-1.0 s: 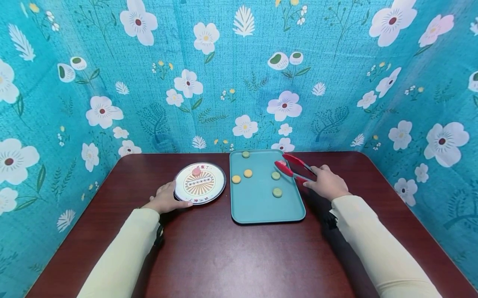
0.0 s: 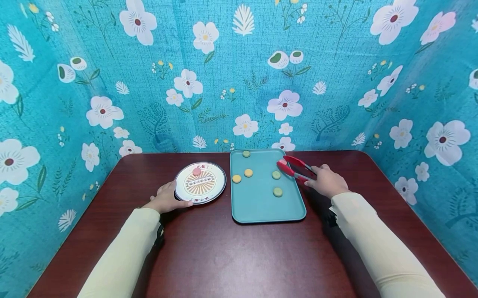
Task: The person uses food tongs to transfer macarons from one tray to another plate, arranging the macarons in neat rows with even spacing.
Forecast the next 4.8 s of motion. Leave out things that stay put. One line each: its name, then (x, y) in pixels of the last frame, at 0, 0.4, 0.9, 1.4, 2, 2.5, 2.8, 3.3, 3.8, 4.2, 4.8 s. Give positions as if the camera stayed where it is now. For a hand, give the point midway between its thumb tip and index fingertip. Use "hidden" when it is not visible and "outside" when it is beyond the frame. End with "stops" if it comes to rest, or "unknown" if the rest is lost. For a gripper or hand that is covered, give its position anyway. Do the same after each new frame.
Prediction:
red-tipped metal tongs: (298, 170) (298, 169) (297, 169) (298, 169) (298, 169) (296, 168) (296, 168) (293, 166) (290, 165) (286, 165) (279, 164)
pink macaron: (283, 162) (283, 162) (283, 162) (283, 162) (282, 161) (280, 160) (278, 159) (277, 157) (272, 156) (268, 156) (262, 155)
right hand: (314, 177) (315, 177) (314, 176) (314, 176) (314, 176) (313, 177) (313, 176) (310, 174) (306, 174) (302, 174) (295, 171)

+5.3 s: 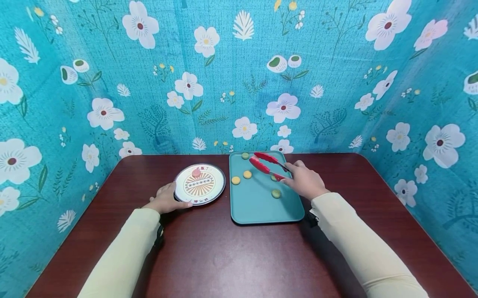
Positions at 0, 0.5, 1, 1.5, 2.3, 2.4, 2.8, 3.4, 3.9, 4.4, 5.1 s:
red-tipped metal tongs: (273, 166) (266, 167) (259, 168) (254, 169) (242, 170) (242, 170) (238, 170) (234, 170) (231, 171) (228, 171) (226, 171)
pink macaron: (255, 157) (247, 160) (240, 160) (236, 162) (225, 163) (224, 163) (221, 164) (218, 165) (214, 166) (212, 166) (210, 167)
right hand: (288, 173) (280, 174) (273, 175) (267, 175) (257, 176) (256, 176) (253, 175) (249, 175) (245, 175) (241, 176) (238, 176)

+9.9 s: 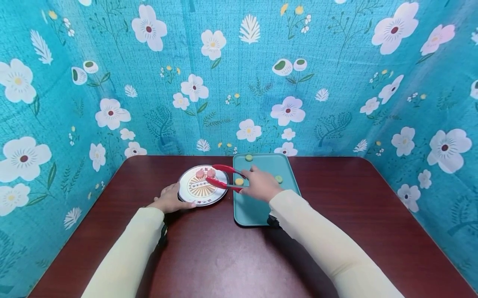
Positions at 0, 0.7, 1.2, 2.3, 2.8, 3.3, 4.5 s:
red-tipped metal tongs: (229, 178) (236, 178) (241, 175) (259, 178) (267, 180) (274, 184) (287, 196)
right hand: (244, 184) (254, 184) (260, 182) (280, 186) (289, 188) (295, 192) (308, 205)

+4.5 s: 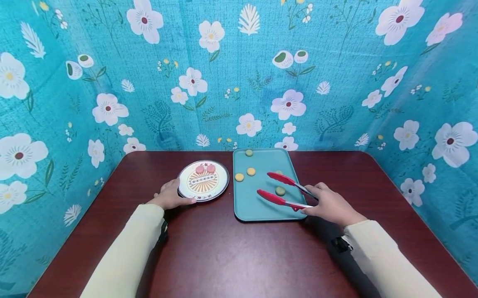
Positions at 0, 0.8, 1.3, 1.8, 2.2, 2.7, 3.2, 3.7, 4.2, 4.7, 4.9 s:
red-tipped metal tongs: (288, 192) (297, 195) (301, 197) (306, 198) (306, 198) (305, 199) (305, 199) (305, 198) (302, 194) (294, 188) (293, 187)
green macaron: (280, 190) (280, 190) (280, 190) (280, 190) (280, 190) (280, 190) (281, 190) (280, 189) (277, 184) (269, 180) (268, 178)
right hand: (308, 200) (317, 205) (322, 207) (328, 208) (327, 208) (327, 209) (326, 209) (326, 208) (323, 204) (316, 197) (314, 195)

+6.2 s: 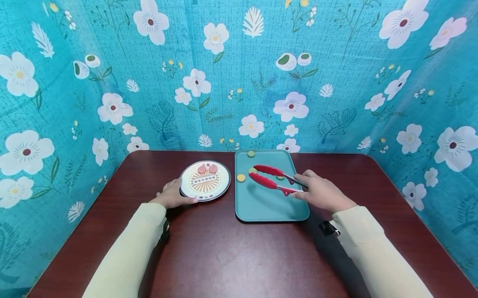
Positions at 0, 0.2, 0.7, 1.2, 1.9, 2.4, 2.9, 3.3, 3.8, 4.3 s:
red-tipped metal tongs: (278, 180) (274, 180) (264, 178) (255, 178) (245, 175) (238, 174) (233, 174) (229, 174) (224, 177) (222, 179)
green macaron: (252, 171) (249, 171) (239, 170) (230, 171) (221, 169) (215, 167) (211, 170) (206, 170) (203, 172) (201, 176)
right hand: (298, 187) (294, 186) (283, 185) (273, 184) (262, 180) (255, 178) (250, 179) (246, 179) (241, 180) (238, 182)

